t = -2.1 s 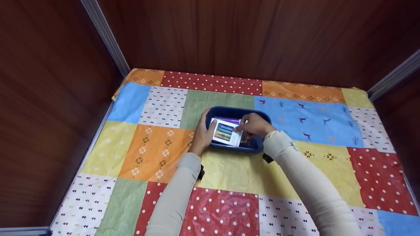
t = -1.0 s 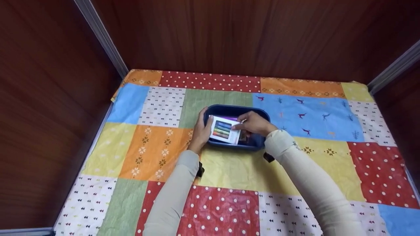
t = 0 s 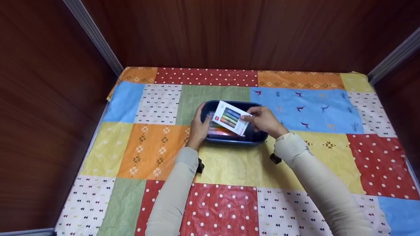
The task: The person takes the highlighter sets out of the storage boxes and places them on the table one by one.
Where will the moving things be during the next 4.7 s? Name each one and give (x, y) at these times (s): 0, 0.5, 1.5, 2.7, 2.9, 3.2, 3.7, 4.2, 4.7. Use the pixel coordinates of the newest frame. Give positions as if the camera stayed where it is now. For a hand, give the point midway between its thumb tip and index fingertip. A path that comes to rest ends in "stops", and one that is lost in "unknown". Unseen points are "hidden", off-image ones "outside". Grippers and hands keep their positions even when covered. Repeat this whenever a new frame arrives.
white cardboard box of highlighters: (232, 118) (237, 116) (247, 107) (271, 106) (275, 106) (279, 109) (283, 114) (284, 119) (282, 123)
right hand: (245, 117) (251, 116) (261, 111) (284, 113) (286, 114) (289, 117) (294, 122) (294, 126) (292, 131)

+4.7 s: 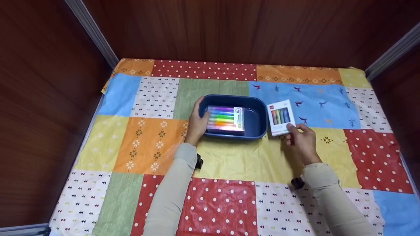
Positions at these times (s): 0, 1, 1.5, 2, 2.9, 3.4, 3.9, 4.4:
right hand: (291, 125) (288, 130) (289, 132) (289, 135) (291, 134) (292, 131) (290, 122) (281, 118)

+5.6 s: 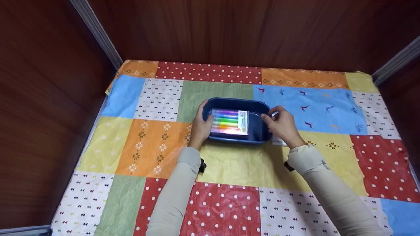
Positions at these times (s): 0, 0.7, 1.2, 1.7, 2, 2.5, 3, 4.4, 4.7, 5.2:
right hand: (268, 113) (260, 112) (256, 112) (251, 110) (246, 111) (243, 113) (244, 115) (250, 119) stops

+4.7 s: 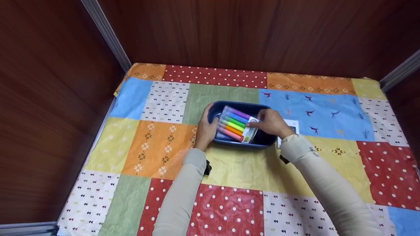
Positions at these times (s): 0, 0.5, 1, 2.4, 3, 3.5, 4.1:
clear pack of neon rainbow highlighters: (238, 125) (238, 125) (239, 124) (253, 119) (264, 112) (274, 107) (294, 107)
right hand: (256, 123) (257, 123) (257, 124) (270, 118) (281, 113) (291, 111) (311, 115)

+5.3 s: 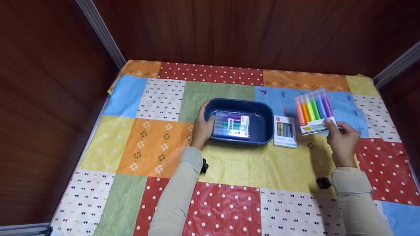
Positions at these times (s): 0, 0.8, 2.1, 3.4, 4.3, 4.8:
clear pack of neon rainbow highlighters: (315, 112) (317, 122) (314, 131) stops
right hand: (330, 119) (330, 127) (327, 141) (334, 142) (329, 128) (320, 115)

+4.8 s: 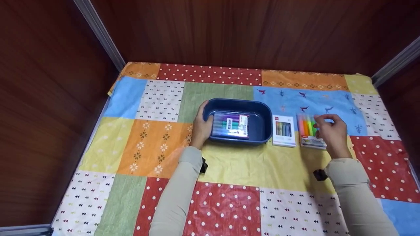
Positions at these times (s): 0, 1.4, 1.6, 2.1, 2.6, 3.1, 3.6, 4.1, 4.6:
right hand: (318, 114) (288, 100) (284, 101) (273, 103) (265, 106) (255, 109) (248, 112) (245, 114) (246, 116)

